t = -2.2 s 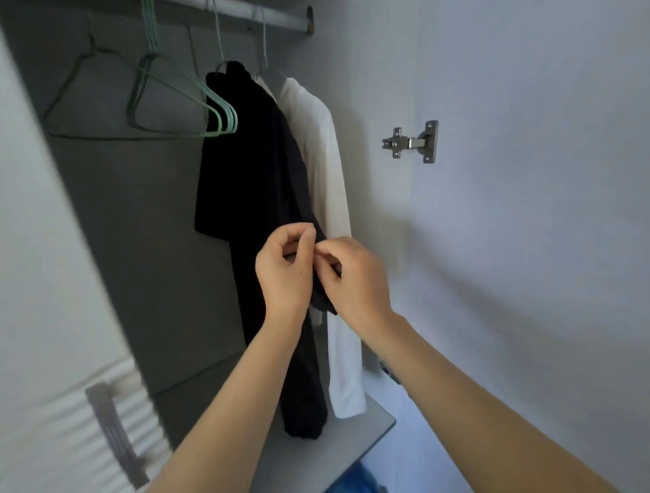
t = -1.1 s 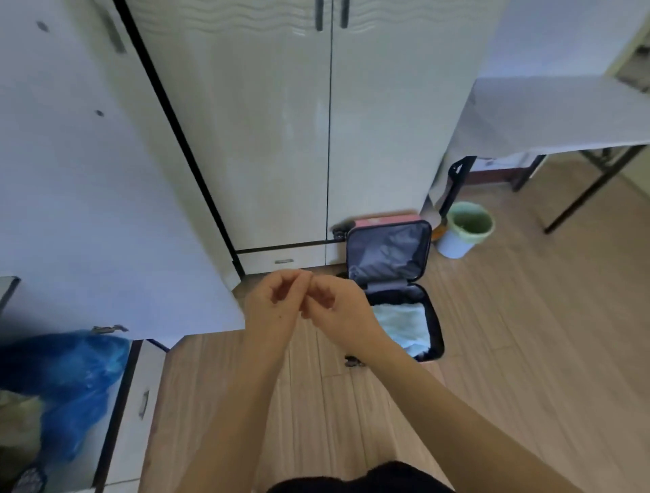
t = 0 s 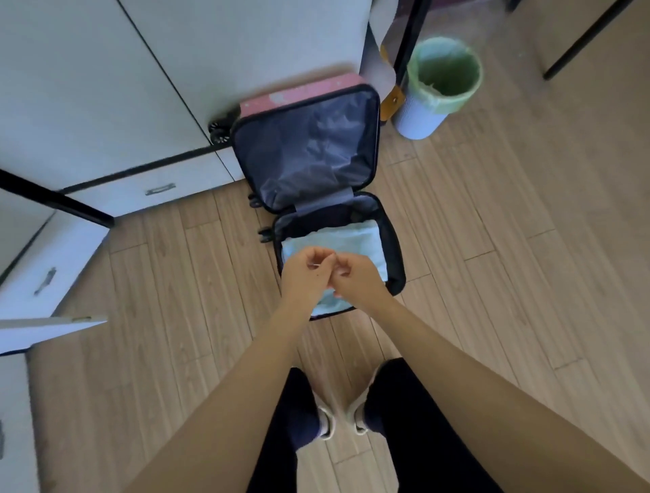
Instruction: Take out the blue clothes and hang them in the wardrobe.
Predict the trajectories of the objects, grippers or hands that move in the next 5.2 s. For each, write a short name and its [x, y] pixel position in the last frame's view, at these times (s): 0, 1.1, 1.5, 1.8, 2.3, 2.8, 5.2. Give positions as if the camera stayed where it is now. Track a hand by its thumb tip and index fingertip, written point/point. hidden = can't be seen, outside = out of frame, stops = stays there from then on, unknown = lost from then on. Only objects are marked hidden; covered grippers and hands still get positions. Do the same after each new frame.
left hand: [331, 256]/[335, 256] [339, 289]/[333, 258] [330, 262]/[327, 253] [328, 252]/[323, 239] [358, 251]/[333, 228] [317, 203]/[311, 204] unknown
right hand: [326, 265]/[316, 273] [347, 283]/[346, 275] [344, 279]/[367, 253] [363, 257]/[367, 246] [342, 218]/[348, 211] [333, 240]/[333, 208] unknown

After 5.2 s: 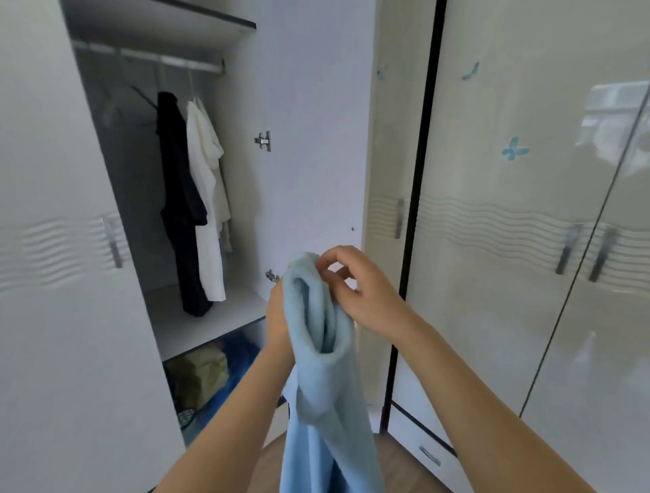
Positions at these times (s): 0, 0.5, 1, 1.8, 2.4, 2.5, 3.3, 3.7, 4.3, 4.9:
light blue sweater with cartoon dog: [325, 381] [236, 325] [197, 291] [204, 252] [206, 248] [206, 246] [199, 253] [191, 237] [166, 214] [151, 201]
right hand: [326, 270]/[314, 268] [244, 242]/[242, 242] [232, 205]/[238, 210] [197, 182]/[195, 177] [200, 186]/[208, 189] [204, 193]/[208, 190] [227, 188]/[220, 188] [219, 193]/[212, 194] [161, 152]/[156, 152] [110, 120]/[96, 104]

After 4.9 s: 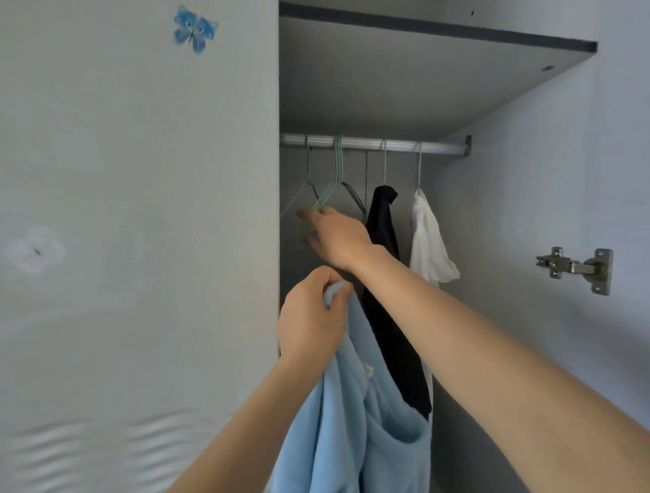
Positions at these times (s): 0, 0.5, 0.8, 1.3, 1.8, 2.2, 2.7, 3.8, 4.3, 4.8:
light blue sweater with cartoon dog: [345, 412] [350, 393] [360, 389] [359, 387] [355, 395] [370, 428] [409, 492] outside outside outside
mint green wire hanger: [341, 198] [343, 203] [349, 206] [360, 188] [380, 189] [391, 225] [433, 252] [645, 348] outside [629, 452]
left hand: [344, 281]/[346, 292] [347, 273]/[347, 284] [355, 274]/[355, 284] [355, 270]/[353, 282] [357, 271]/[357, 281] [385, 284]/[384, 287] [419, 303]/[418, 311] [570, 434]/[577, 458] [576, 352]/[583, 392] [474, 314]/[467, 333]
right hand: [309, 231]/[298, 207] [331, 234]/[333, 225] [354, 213]/[357, 232] [372, 195]/[366, 217] [382, 221]/[375, 228] [419, 275]/[401, 275] [473, 349]/[455, 352] outside outside outside

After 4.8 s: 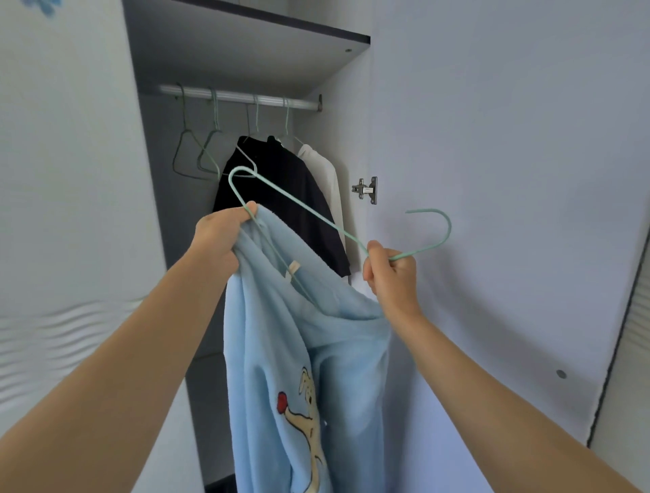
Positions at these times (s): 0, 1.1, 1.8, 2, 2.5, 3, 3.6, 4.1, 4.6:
light blue sweater with cartoon dog: [303, 366] [301, 389] [327, 386] [323, 385] [327, 385] [323, 379] [323, 365] [307, 322] [269, 276]
mint green wire hanger: [330, 259] [310, 276] [316, 269] [316, 268] [316, 269] [321, 268] [313, 252] [288, 218] [241, 173]
left hand: [260, 203]/[257, 213] [268, 247]/[269, 260] [253, 269]/[266, 275] [247, 263]/[253, 273] [272, 265]/[278, 269] [224, 277]/[252, 269] [260, 247]/[263, 249] [251, 209]/[256, 215] [240, 192]/[239, 180]
right hand: [372, 245]/[373, 279] [279, 261]/[309, 275] [307, 249]/[319, 259] [308, 248]/[325, 259] [302, 252]/[320, 260] [312, 252]/[324, 265] [312, 257]/[314, 261] [324, 218]/[318, 237] [263, 171]/[254, 181]

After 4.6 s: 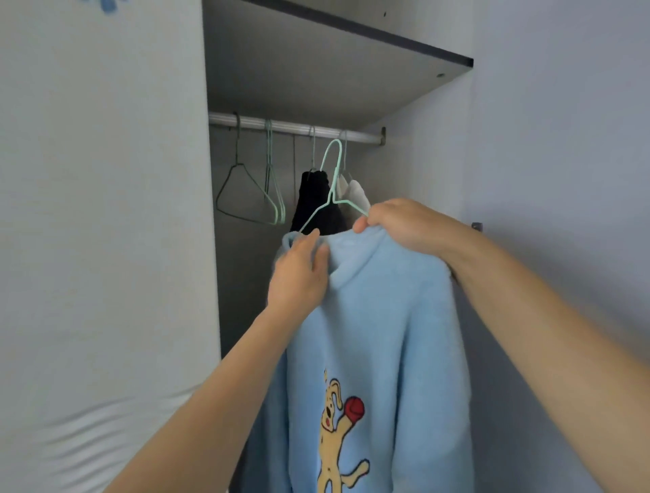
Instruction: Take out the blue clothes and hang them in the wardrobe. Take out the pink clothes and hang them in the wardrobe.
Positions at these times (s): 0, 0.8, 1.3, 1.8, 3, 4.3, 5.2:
light blue sweater with cartoon dog: [366, 366] [334, 298] [331, 270] [324, 271] [328, 302] [328, 460] hidden
mint green wire hanger: [333, 220] [309, 180] [300, 158] [297, 161] [300, 178] hidden hidden
left hand: [323, 243]/[316, 226] [329, 230]/[318, 202] [349, 221]/[318, 182] [337, 219]/[312, 180] [340, 231]/[323, 202] outside unknown
right hand: [364, 218]/[351, 231] [323, 184]/[322, 186] [315, 160]/[310, 157] [308, 169]/[305, 166] [317, 195]/[315, 183] outside unknown

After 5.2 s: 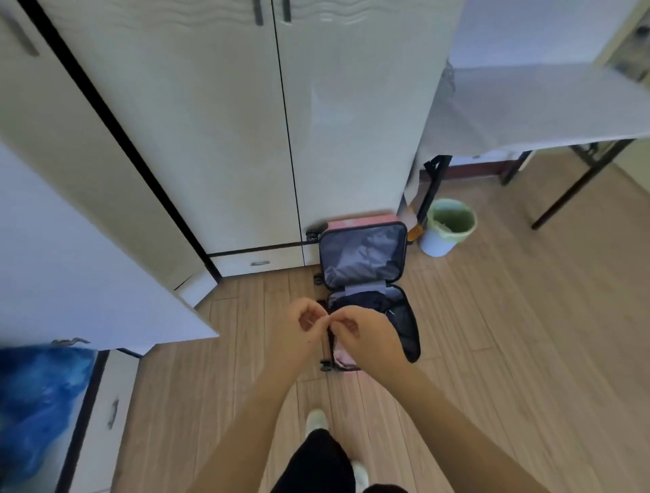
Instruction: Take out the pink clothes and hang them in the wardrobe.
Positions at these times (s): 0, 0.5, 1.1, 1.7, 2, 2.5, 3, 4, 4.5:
pink garment: [343, 356] [343, 356] [343, 356] [359, 352] [358, 354] [361, 343] [366, 332] [365, 319] [375, 317]
left hand: [331, 317]/[327, 317] [354, 302]/[358, 301] [370, 318]/[372, 318] [354, 350]/[352, 340] [352, 353]/[348, 334] [355, 329]/[352, 331] [358, 317]/[355, 306] [358, 295]/[355, 301] [352, 297]/[352, 304]
right hand: [335, 321]/[326, 319] [373, 305]/[369, 306] [377, 318]/[373, 320] [364, 349]/[362, 348] [364, 362]/[362, 347] [362, 353]/[363, 338] [373, 322]/[373, 324] [373, 315]/[370, 315] [392, 298]/[391, 309]

